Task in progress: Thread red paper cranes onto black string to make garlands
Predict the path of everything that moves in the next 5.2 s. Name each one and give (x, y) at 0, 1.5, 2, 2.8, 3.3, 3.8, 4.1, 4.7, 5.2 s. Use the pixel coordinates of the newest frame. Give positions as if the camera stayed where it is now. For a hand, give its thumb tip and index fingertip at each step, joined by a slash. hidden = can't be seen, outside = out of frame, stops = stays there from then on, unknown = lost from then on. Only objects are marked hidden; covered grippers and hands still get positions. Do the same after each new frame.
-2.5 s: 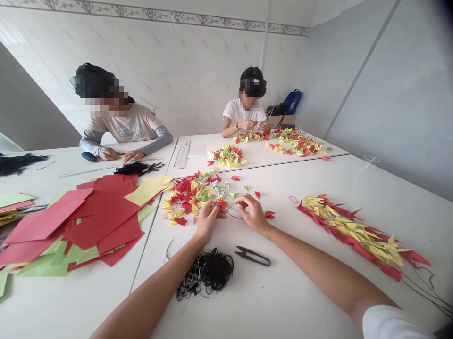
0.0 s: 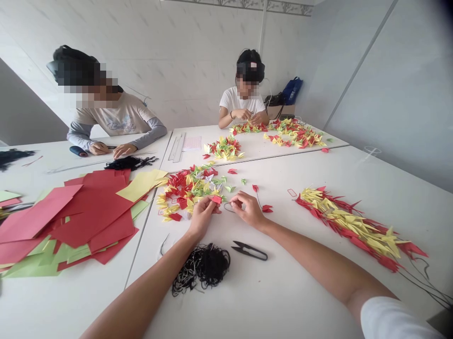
black string garland with red cranes: (232, 210) (231, 209) (231, 210) (230, 208) (230, 204) (238, 214) (246, 220) (237, 199) (249, 205)
red paper crane: (216, 200) (217, 200) (223, 201) (225, 203) (239, 210) (250, 211) (253, 213) (238, 195) (253, 196)
left hand: (218, 199)/(219, 203) (218, 200)/(219, 202) (221, 205)/(221, 204) (222, 206)/(224, 206) (208, 194)/(207, 198) (193, 188)/(196, 196) (204, 195)/(206, 207) (231, 205)/(229, 214) (237, 211)/(234, 218)
right hand: (233, 203)/(232, 207) (233, 203)/(232, 208) (232, 202)/(228, 206) (229, 209)/(228, 203) (241, 210)/(239, 214) (264, 214)/(250, 217) (265, 203)/(253, 197) (249, 202)/(239, 193) (266, 186)/(259, 187)

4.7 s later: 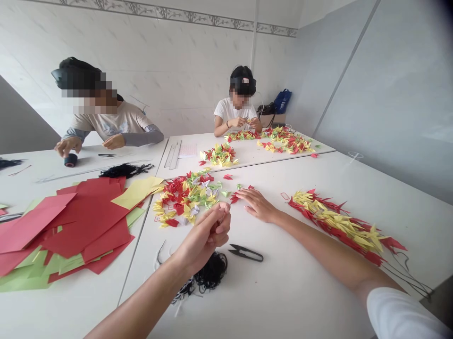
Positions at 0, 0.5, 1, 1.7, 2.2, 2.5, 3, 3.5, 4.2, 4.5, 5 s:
black string garland with red cranes: (234, 202) (245, 208) (233, 225) (227, 224) stops
red paper crane: (234, 200) (249, 199) stops
red paper crane: hidden hidden hidden (176, 200) (212, 200) (218, 206) (214, 205) (215, 206) (221, 209) (223, 209) (223, 212)
left hand: (228, 206)/(226, 215) (233, 213)/(231, 220) (228, 211)/(227, 216) (177, 198)/(178, 199) (209, 199)/(208, 199) (217, 206)/(216, 206) (216, 205)/(214, 206) (216, 206)/(214, 206) (218, 208)/(218, 208) (219, 209)/(219, 208) (220, 210)/(220, 212)
right hand: (245, 206)/(235, 197) (260, 190)/(254, 191) (230, 213)/(228, 214) (228, 208)/(226, 211) (227, 210)/(225, 213) (229, 207)/(224, 210) (230, 208)/(225, 211) (230, 208)/(225, 212) (227, 211)/(224, 211) (226, 212)/(222, 209) (224, 214)/(222, 212)

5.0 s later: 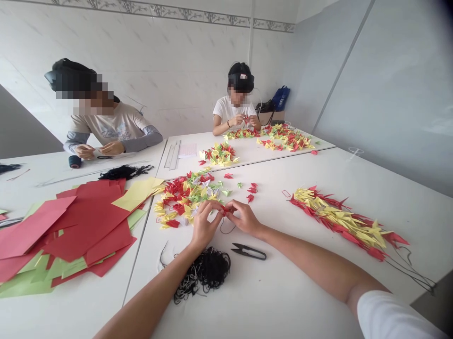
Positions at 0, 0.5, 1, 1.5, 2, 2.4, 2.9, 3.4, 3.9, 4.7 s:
black string garland with red cranes: (228, 224) (231, 217) (240, 213) (235, 207) (239, 209) (239, 208) (225, 225) (226, 224) (227, 222) (229, 222)
red paper crane: (224, 212) (239, 213) (245, 203) (239, 198) (243, 199) (245, 198) stops
red paper crane: hidden hidden hidden hidden hidden hidden hidden hidden (183, 193) (211, 204)
left hand: (221, 210)/(221, 212) (215, 208)/(217, 210) (231, 235)/(232, 241) (230, 235)/(231, 242) (231, 234)/(232, 242) (230, 234)/(228, 240) (227, 217)/(226, 220) (223, 211)/(224, 213) (183, 201)/(188, 199) (212, 202)/(209, 200)
right hand: (226, 214)/(224, 212) (243, 210)/(239, 211) (262, 194)/(251, 192) (253, 197)/(243, 190) (248, 202)/(239, 193) (243, 204)/(237, 201) (229, 217)/(226, 214) (221, 215)/(223, 216) (226, 210)/(227, 212) (229, 206)/(227, 209)

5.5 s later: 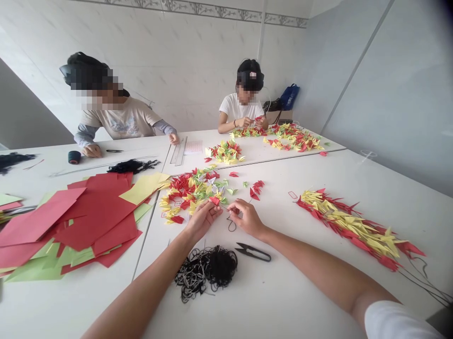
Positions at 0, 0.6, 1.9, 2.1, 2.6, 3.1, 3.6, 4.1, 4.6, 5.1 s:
black string garland with red cranes: (233, 221) (233, 222) (233, 223) (233, 222) (228, 209) (239, 209) (242, 209) (242, 212) (244, 206) (239, 202)
red paper crane: (214, 201) (215, 202) (227, 207) (229, 209) (232, 212) (245, 202) (250, 202) (248, 208) (244, 197) (244, 197)
left hand: (217, 200)/(214, 204) (218, 202)/(216, 204) (227, 211)/(227, 209) (227, 211)/(228, 212) (205, 201)/(208, 204) (235, 223)/(229, 230) (234, 235)/(228, 240) (229, 234)/(225, 235) (229, 230)/(227, 232) (230, 229)/(227, 231)
right hand: (232, 212)/(228, 213) (233, 211)/(228, 212) (230, 211)/(226, 206) (228, 213)/(226, 209) (234, 209)/(232, 211) (249, 196)/(244, 199) (259, 195)/(250, 192) (254, 205)/(244, 204) (268, 191)/(258, 184) (266, 188)/(258, 180)

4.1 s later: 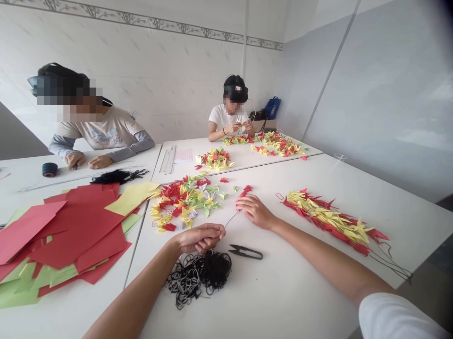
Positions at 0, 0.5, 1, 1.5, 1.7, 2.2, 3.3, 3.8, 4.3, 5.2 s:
black string garland with red cranes: (234, 215) (236, 210) (231, 206) (226, 222) (225, 227) (228, 226) stops
red paper crane: (239, 206) (235, 197) stops
red paper crane: hidden hidden hidden hidden hidden (176, 206) (217, 205) (218, 206) (224, 212) (229, 211)
left hand: (223, 236)/(219, 238) (222, 232)/(220, 234) (224, 231)/(221, 234) (230, 218)/(227, 223) (221, 214)/(222, 214) (171, 212)/(174, 208) (216, 207)/(215, 209) (218, 207)/(217, 209) (224, 213)/(223, 214) (224, 214)/(223, 216)
right hand: (245, 208)/(236, 208) (257, 194)/(248, 188) (255, 192)/(248, 184) (229, 216)/(226, 218) (231, 215)/(229, 220) (230, 214)/(229, 217) (228, 216)/(225, 217) (229, 215)/(226, 217) (228, 215)/(226, 211) (227, 216)/(225, 216)

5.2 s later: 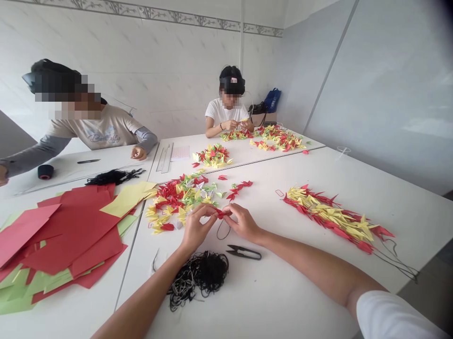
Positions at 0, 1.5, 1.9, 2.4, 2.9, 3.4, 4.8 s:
black string garland with red cranes: (224, 225) (220, 209) (223, 214) (221, 217) (224, 232) (224, 224) (226, 220)
red paper crane: (223, 214) (229, 203) (229, 206) (230, 211) (230, 211) hidden hidden
red paper crane: hidden hidden hidden hidden hidden (170, 226) (219, 208)
left hand: (220, 214)/(219, 217) (196, 199)/(192, 210) (214, 207)/(211, 217) (196, 205)/(199, 217) (226, 224)/(232, 219) (165, 227)/(168, 224) (218, 205)/(214, 205)
right hand: (224, 216)/(222, 217) (234, 206)/(226, 206) (233, 206)/(227, 205) (227, 235)/(227, 235) (227, 226)/(228, 229) (229, 210)/(228, 214) (228, 207)/(226, 212)

